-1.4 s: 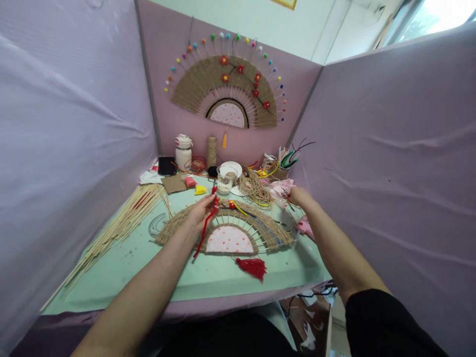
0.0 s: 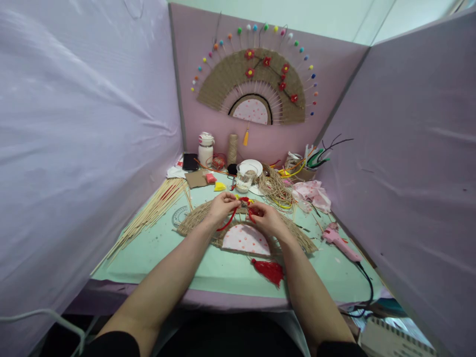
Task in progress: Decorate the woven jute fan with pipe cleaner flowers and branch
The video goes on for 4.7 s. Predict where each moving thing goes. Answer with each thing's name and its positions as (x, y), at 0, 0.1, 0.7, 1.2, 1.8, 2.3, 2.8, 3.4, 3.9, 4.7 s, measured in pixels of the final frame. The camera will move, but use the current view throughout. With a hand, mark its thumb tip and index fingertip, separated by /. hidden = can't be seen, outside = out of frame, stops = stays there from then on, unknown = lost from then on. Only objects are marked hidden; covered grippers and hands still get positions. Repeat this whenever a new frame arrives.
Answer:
long red pipe cleaner: (231, 218) (231, 218) (225, 225) (212, 225) (198, 226) (194, 223) (202, 216) stops
small red pipe cleaner bud: (245, 200) (245, 199) (247, 202) (243, 202) (239, 215) (239, 215) (239, 215) (239, 215) (240, 214) (247, 202)
red-handled scissors: (250, 210) (250, 210) (250, 212) (252, 214) (254, 216) (267, 206) (256, 209) (282, 197) (293, 201) (313, 207)
left hand: (243, 201)/(235, 198) (242, 201)/(235, 198) (241, 204)/(236, 198) (241, 204)/(234, 198) (243, 207)/(237, 200) (229, 197)/(233, 194) (254, 207)/(253, 209) (244, 205)/(243, 200) (241, 216)/(243, 213) (249, 208)/(246, 201)
right hand: (248, 216)/(246, 209) (247, 215)/(247, 209) (244, 217)/(246, 214) (245, 219)/(249, 217) (244, 221)/(249, 222) (257, 204)/(264, 200) (246, 219)/(249, 207) (281, 201)/(279, 197) unknown

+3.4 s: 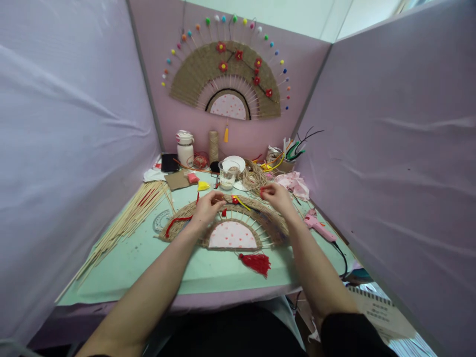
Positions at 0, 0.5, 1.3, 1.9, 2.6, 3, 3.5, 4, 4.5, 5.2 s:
small red pipe cleaner bud: (224, 213) (224, 212) (229, 200) (231, 199) (225, 197) (225, 199) (226, 198) (230, 202) (232, 209) (227, 200)
red-handled scissors: (263, 191) (274, 194) (291, 198) stops
left hand: (227, 203)/(226, 198) (226, 214)/(228, 211) (232, 206)/(229, 199) (231, 201)/(228, 197) (229, 200)/(222, 196) (230, 200)/(224, 198) (230, 201)/(224, 195) (233, 206)/(227, 195) (235, 213)/(231, 204) (231, 203)/(224, 198)

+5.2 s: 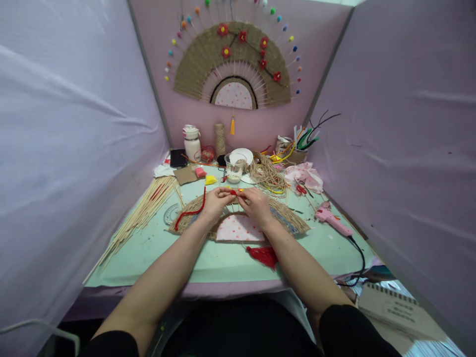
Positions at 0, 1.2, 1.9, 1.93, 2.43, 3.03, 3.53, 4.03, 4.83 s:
small red pipe cleaner bud: (233, 192) (235, 192) (230, 190) (230, 189) (221, 181) (215, 182) (224, 185) (231, 191) (232, 191)
pink hot glue gun: (331, 219) (331, 219) (331, 219) (331, 219) (327, 215) (352, 195) (270, 202) (258, 202) (259, 202)
left hand: (237, 196)/(230, 191) (234, 196)/(235, 189) (231, 188)/(230, 186) (231, 188)/(228, 185) (219, 184)/(217, 179) (214, 182)/(213, 179) (223, 186)/(221, 183) (230, 191)/(228, 188) (231, 191)/(229, 189)
right hand: (238, 197)/(235, 197) (238, 193)/(236, 191) (254, 194)/(252, 191) (261, 195)/(259, 192) (327, 219)/(332, 217) (346, 200)/(337, 200) (271, 208)/(262, 210) (261, 211)/(254, 214) (262, 211)/(255, 212)

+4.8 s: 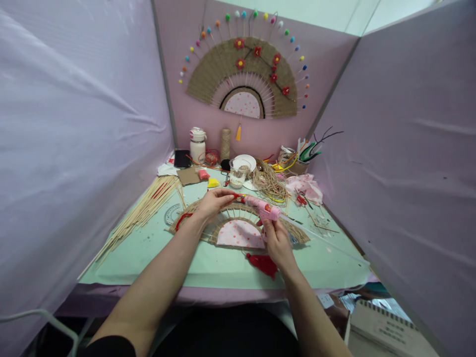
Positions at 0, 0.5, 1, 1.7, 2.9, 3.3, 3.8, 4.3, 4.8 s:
pink hot glue gun: (266, 209) (265, 210) (265, 209) (334, 214) (343, 220) (326, 221) (327, 224) stops
left hand: (236, 196)/(234, 193) (236, 196)/(234, 194) (235, 196)/(234, 194) (232, 193)/(238, 186) (237, 200)/(241, 190) (225, 198)/(228, 193) (228, 202)/(231, 201) stops
right hand: (266, 218)/(259, 219) (266, 219)/(259, 221) (266, 219)/(259, 223) (329, 220)/(321, 219) (340, 225)/(332, 229) (325, 222)/(326, 218) (298, 200)/(297, 195) (233, 197)/(235, 198) (236, 195)/(235, 199)

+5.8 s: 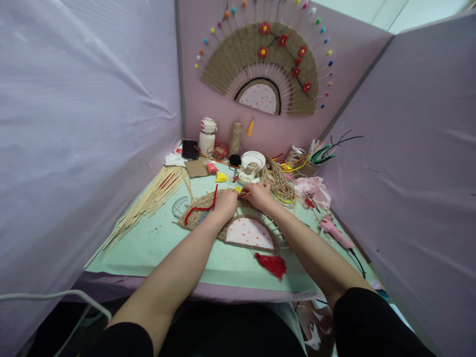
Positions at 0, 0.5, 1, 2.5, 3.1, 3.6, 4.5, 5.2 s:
left hand: (236, 199)/(238, 198) (237, 200)/(237, 198) (238, 200)/(239, 197) (248, 194)/(247, 196) (243, 193)/(245, 193) (243, 194)/(246, 195) (225, 185)/(234, 185) (237, 193)/(239, 197)
right hand: (243, 195)/(243, 193) (245, 193)/(242, 196) (247, 189)/(244, 189) (270, 200)/(266, 201) (269, 201)/(265, 201) (269, 201)/(265, 201) (266, 202)/(265, 203) (262, 197)/(260, 201)

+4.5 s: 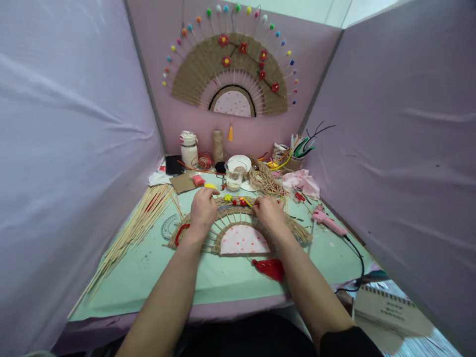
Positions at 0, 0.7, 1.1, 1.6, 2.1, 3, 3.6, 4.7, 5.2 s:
yellow pipe cleaner: (249, 202) (245, 199) (242, 216) (245, 224) (245, 225) (290, 194) (358, 147) (289, 184) (289, 184)
left hand: (211, 198)/(220, 195) (225, 203)/(228, 206) (239, 210)/(243, 206) (241, 215)/(245, 220) (237, 212)/(239, 220) (236, 202)/(237, 202) (244, 204)/(238, 208) (276, 219)/(272, 235) unknown
right hand: (255, 206)/(256, 207) (250, 203)/(249, 206) (248, 217)/(248, 222) (250, 220)/(250, 225) (250, 222)/(253, 230) (304, 202)/(302, 209) (362, 158)/(361, 161) (242, 203)/(240, 205) (238, 209)/(236, 212)

